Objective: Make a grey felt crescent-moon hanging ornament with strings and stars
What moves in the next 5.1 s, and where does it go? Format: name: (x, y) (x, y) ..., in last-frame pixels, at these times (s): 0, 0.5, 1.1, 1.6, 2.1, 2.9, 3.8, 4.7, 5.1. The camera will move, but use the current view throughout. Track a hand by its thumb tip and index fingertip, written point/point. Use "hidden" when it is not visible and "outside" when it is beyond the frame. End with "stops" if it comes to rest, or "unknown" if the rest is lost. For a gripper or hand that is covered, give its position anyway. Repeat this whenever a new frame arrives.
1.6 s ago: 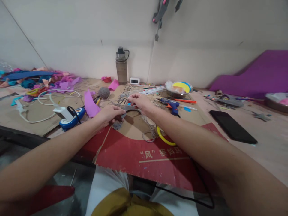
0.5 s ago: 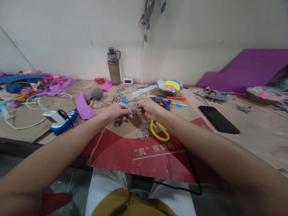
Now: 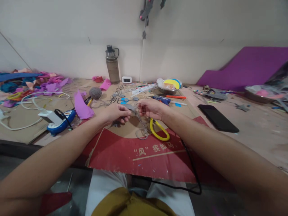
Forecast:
grey felt crescent moon: (133, 109) (132, 108) (131, 108) (131, 108) (129, 108) (127, 107) (125, 108) (122, 108) (120, 108)
scissors with yellow and red handles: (155, 124) (155, 124) (158, 122) (161, 114) (156, 121) stops
left hand: (132, 114)/(129, 117) (129, 109)/(127, 112) (128, 105)/(128, 107) (128, 103)/(126, 104) (124, 100)/(123, 103) (124, 101)/(124, 103) (120, 104)/(118, 106) (119, 109)/(117, 112) (118, 111)/(116, 113)
right hand: (138, 107)/(139, 106) (150, 104)/(150, 100) (164, 129)/(162, 118) (164, 121)/(156, 110) (160, 127)/(156, 119) (123, 95)/(125, 99) (122, 97)/(124, 100) (120, 101)/(121, 105) (119, 105)/(120, 107)

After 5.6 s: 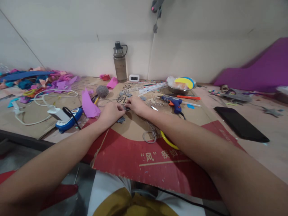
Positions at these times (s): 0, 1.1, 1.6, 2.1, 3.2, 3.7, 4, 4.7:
blue hot glue gun: (174, 103) hidden hidden (165, 89) (137, 98) stops
left hand: (124, 112)/(124, 113) (123, 107)/(121, 110) (125, 108)/(124, 112) (123, 110)/(122, 112) (119, 105)/(119, 109) stops

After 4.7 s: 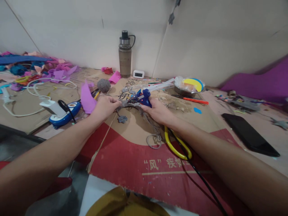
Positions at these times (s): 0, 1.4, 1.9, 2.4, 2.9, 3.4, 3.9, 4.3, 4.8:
blue hot glue gun: (144, 97) (143, 98) (143, 97) (143, 98) (141, 100) (144, 98) (141, 102) (145, 99) (162, 93)
right hand: (142, 106)/(142, 104) (141, 107)/(142, 106) (142, 106)/(143, 106) (141, 108)/(142, 108) (140, 110)/(141, 109) (142, 108)/(142, 108) (143, 110)/(141, 108) (143, 108)/(143, 106) (161, 98)/(162, 99)

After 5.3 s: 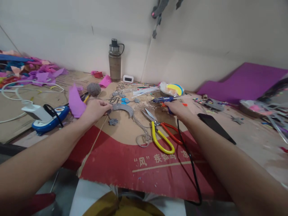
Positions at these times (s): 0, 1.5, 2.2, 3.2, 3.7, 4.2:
left hand: (113, 107)/(112, 110) (114, 109)/(114, 110) (114, 110)/(114, 112) (115, 112)/(115, 115) stops

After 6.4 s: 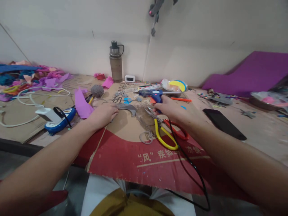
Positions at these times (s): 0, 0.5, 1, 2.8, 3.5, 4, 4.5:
blue hot glue gun: (155, 96) (137, 102) (138, 100) hidden (176, 105) stops
left hand: (118, 113)/(118, 115) (118, 113)/(118, 116) (118, 113)/(117, 115) (117, 114)/(114, 109) (117, 115)/(114, 114) (110, 90)/(106, 94) (102, 81)/(102, 81)
right hand: (154, 105)/(154, 103) (138, 112)/(138, 109) (139, 110)/(140, 107) unknown

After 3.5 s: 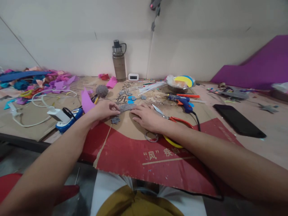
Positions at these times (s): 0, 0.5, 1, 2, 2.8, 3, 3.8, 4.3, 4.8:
grey felt star on a string: (143, 97) (143, 97) (143, 97) hidden (132, 89) (136, 99) (135, 112) (135, 115) (139, 113)
left hand: (121, 113)/(119, 113) (113, 89)/(109, 94) (105, 80)/(106, 81) (113, 85)/(114, 85) (128, 90)/(127, 78) (130, 92)/(130, 94) (132, 94)/(133, 94) (135, 92)/(136, 97) (139, 89)/(142, 92)
right hand: (133, 117)/(130, 114) (132, 119)/(131, 115) (135, 117)/(131, 116) (133, 99)/(131, 97) (131, 85)/(130, 83) (132, 88)/(131, 85) (131, 98)/(130, 103) (133, 99)/(134, 103) (137, 92)/(139, 94)

